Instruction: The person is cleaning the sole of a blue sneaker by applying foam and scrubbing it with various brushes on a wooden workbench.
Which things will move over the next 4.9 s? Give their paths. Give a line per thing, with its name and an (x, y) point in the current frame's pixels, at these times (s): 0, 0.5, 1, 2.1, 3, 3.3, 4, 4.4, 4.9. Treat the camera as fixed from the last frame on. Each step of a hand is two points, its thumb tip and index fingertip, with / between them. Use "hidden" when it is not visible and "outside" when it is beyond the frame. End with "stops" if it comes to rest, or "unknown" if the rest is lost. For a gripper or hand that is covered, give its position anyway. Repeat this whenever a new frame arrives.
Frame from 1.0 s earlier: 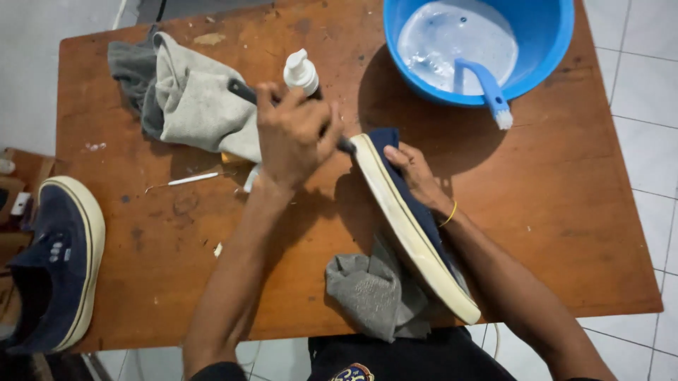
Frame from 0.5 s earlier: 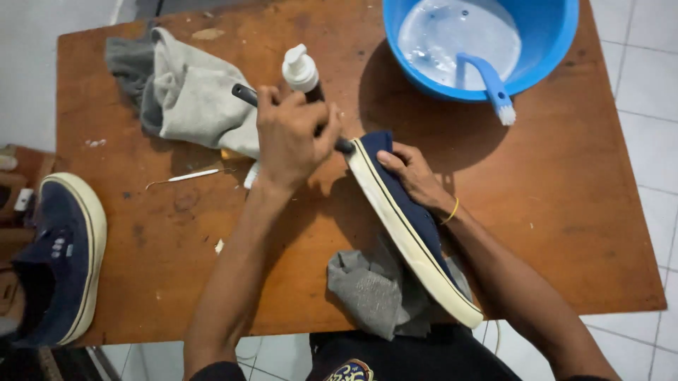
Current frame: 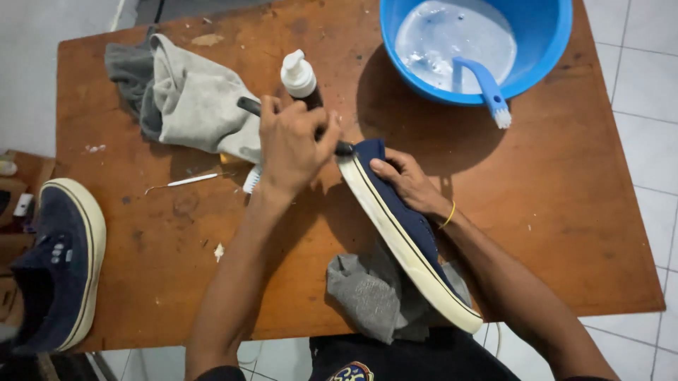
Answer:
black-handled brush: (296, 127) (293, 131) (294, 136) (298, 147) (293, 132) (290, 128) (321, 160) (299, 129) (311, 131)
navy sneaker with cream sole: (405, 233) (406, 235) (407, 235) (411, 237) (411, 235) (412, 232) (419, 232) (413, 228) (415, 227)
left hand: (333, 115)/(319, 142) (333, 118)/(318, 143) (334, 120)/(318, 145) (340, 127)/(323, 151) (330, 114)/(317, 140) (335, 118)/(319, 143) (371, 156)/(354, 164) (356, 132)/(338, 148) (362, 129)/(347, 148)
right hand: (371, 159)/(367, 168) (371, 161)/(364, 167) (372, 162)/(365, 166) (373, 158)/(370, 169) (373, 156)/(369, 168) (374, 160)/(372, 171) (375, 157)/(372, 169) (382, 149)/(380, 163) (381, 151)/(383, 168)

